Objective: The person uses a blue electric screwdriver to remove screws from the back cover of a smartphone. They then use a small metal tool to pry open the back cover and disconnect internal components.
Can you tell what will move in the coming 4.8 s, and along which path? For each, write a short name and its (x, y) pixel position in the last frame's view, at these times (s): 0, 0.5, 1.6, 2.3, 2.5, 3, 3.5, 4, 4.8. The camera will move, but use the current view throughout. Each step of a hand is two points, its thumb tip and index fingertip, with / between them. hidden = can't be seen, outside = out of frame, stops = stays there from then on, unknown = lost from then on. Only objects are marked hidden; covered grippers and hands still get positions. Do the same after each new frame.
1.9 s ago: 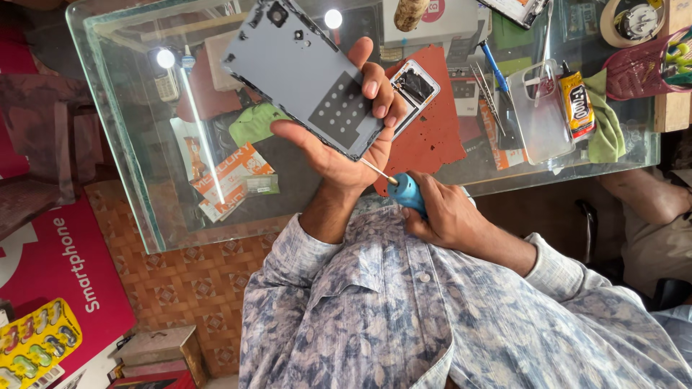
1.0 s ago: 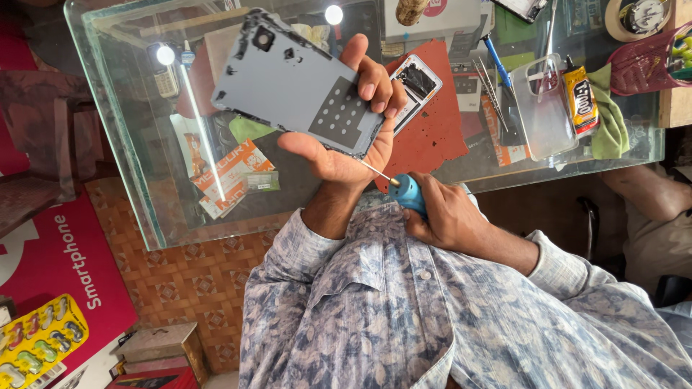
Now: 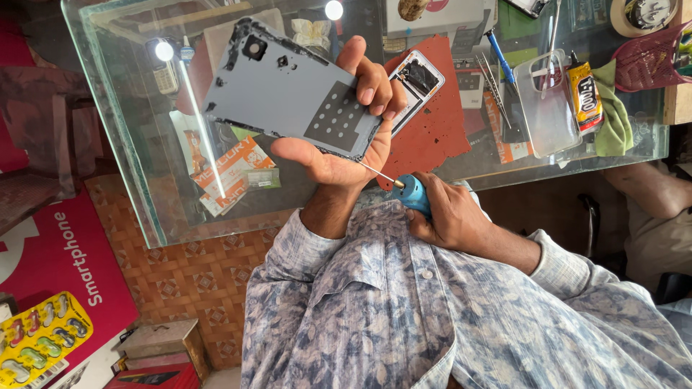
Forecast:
grey smartphone back cover: (294, 91) (304, 75) (355, 56) (387, 62) (392, 64) (401, 65) (380, 53) (343, 39) (312, 45)
blue electric screwdriver: (412, 192) (413, 192) (417, 185) (429, 170) (429, 168) (439, 155) (431, 161) (421, 167) (416, 167)
left hand: (266, 161)/(362, 50) (268, 140)/(376, 40) (295, 92)/(416, 53) (333, 68)/(430, 79) (342, 67)/(433, 81) (356, 65)/(432, 84) (328, 58)/(427, 75) (295, 69)/(402, 46) (273, 92)/(371, 30)
right hand: (413, 211)/(415, 172) (415, 211)/(415, 170) (418, 205)/(420, 164) (432, 184)/(440, 151) (431, 179)/(439, 148) (443, 166)/(451, 134) (432, 173)/(439, 139) (423, 183)/(427, 147) (418, 186)/(422, 148)

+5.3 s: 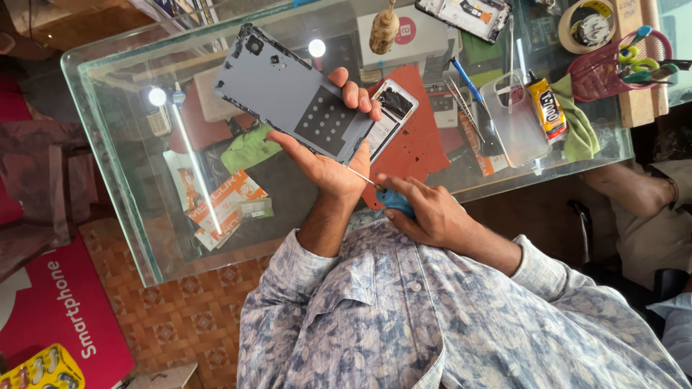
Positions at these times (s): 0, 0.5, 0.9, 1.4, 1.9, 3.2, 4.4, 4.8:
grey smartphone back cover: (296, 96) (315, 104) (278, 93) (271, 94) (272, 96) (280, 106) (285, 117) (287, 121)
left hand: (258, 135)/(341, 75) (284, 147)/(365, 96) (249, 140)/(331, 75) (244, 139)/(326, 78) (246, 140)/(327, 79) (252, 145)/(335, 89) (262, 163)/(335, 104) (266, 169)/(337, 108)
right hand: (389, 215)/(385, 175) (391, 212)/(385, 175) (390, 210)/(393, 158) (398, 217)/(388, 170) (398, 216)/(391, 175) (402, 217)/(397, 180) (401, 210)/(399, 171) (400, 210)/(398, 172)

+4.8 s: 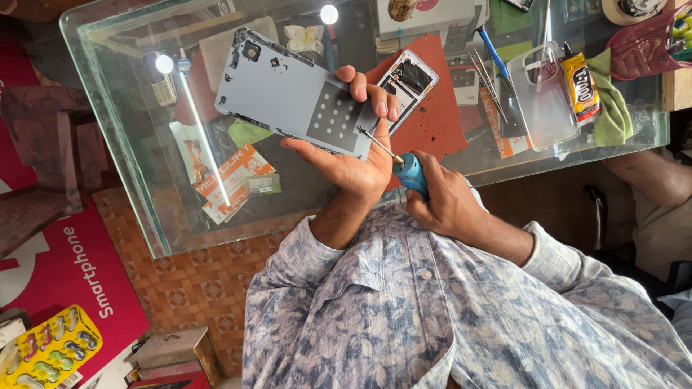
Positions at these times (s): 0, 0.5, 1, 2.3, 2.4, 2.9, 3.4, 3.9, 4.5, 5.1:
grey smartphone back cover: (298, 95) (289, 94) (295, 97) (302, 88) (305, 86) (336, 75) (321, 72) (333, 83) (349, 65) (341, 55)
blue electric screwdriver: (410, 171) (409, 172) (411, 176) (414, 174) (415, 174) (422, 169) (420, 168) (425, 165) (431, 159) (442, 151)
left hand: (276, 147)/(352, 83) (267, 141)/(341, 79) (273, 146)/(345, 75) (279, 141)/(353, 67) (283, 139)/(357, 64) (372, 93)/(387, 64) (360, 90)/(384, 68) (385, 109)/(384, 87) (391, 112)/(376, 97) (374, 105)/(356, 78)
right hand: (413, 193)/(413, 153) (414, 193)/(413, 153) (417, 197)/(416, 157) (419, 195)/(419, 155) (421, 194)/(421, 153) (427, 192)/(427, 153) (422, 190)/(428, 152) (427, 186)/(431, 146) (432, 178)/(437, 142) (441, 168)/(441, 136)

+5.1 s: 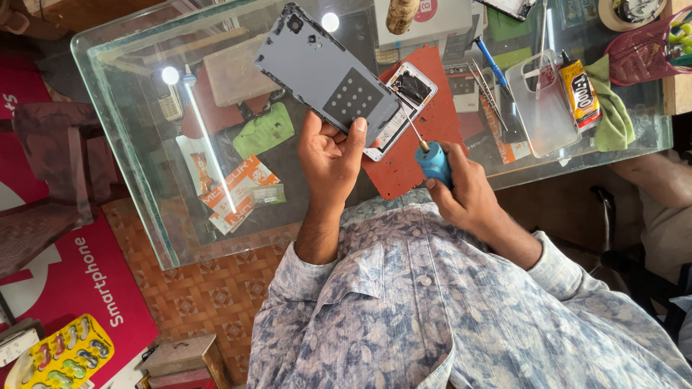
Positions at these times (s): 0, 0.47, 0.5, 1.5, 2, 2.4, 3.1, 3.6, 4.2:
grey smartphone back cover: (328, 75) (312, 80) (310, 80) (310, 90) stops
left hand: (362, 121)/(344, 95) (369, 125)/(334, 91) (369, 125)/(337, 93) (372, 126)/(365, 115) (370, 123)/(365, 115) (370, 122)/(368, 113) (370, 122)/(370, 113) (372, 121)/(373, 113) (367, 121)/(365, 112)

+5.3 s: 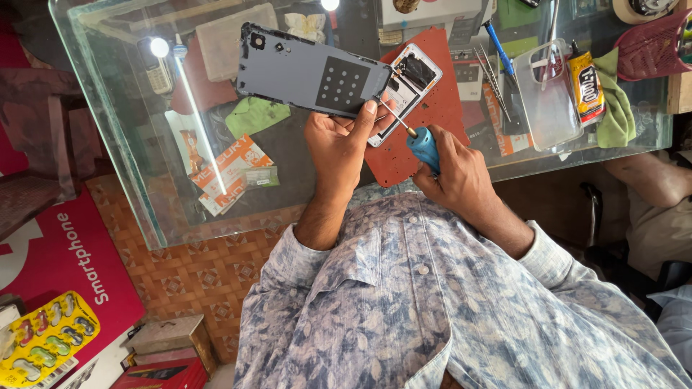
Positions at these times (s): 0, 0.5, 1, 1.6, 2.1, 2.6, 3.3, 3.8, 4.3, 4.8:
grey smartphone back cover: (314, 73) (313, 75) (316, 75) (316, 75) (314, 77) (320, 75) (364, 67) (380, 95) stops
blue electric screwdriver: (423, 146) (423, 148) (426, 147) (427, 144) (424, 144) (424, 144) (438, 134) (422, 151) (421, 156) (419, 164)
left hand: (373, 103)/(370, 93) (373, 101)/(372, 94) (375, 103)/(375, 95) (376, 101)/(377, 95) (375, 102)/(375, 96) (381, 104)/(381, 100) (374, 111)/(372, 116) (370, 123)/(361, 97) (372, 118)/(366, 117) (369, 120)/(364, 122)
right hand: (428, 164)/(431, 128) (429, 165)/(430, 131) (430, 164)/(432, 128) (430, 162)/(434, 127) (430, 163)/(432, 129) (429, 162)/(432, 128) (434, 149)/(441, 117) (413, 163)/(416, 127) (412, 170)/(415, 133) (412, 178)/(414, 143)

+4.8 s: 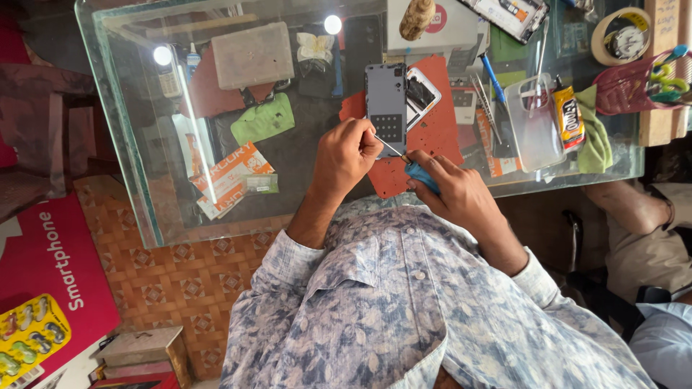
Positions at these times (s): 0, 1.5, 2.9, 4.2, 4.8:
grey smartphone back cover: (386, 109) (386, 109) (386, 109) (404, 121) (406, 122)
blue electric screwdriver: (417, 172) (437, 158) (439, 158) (423, 155) (422, 156)
left hand: (372, 129)/(368, 130) (314, 89)/(305, 94) (377, 115)/(338, 80) (384, 115)/(386, 99) (384, 120)/(385, 106)
right hand: (411, 185)/(413, 152) (428, 168)/(432, 141) (431, 166)/(435, 139) (417, 171)/(437, 126) (419, 172)/(441, 126)

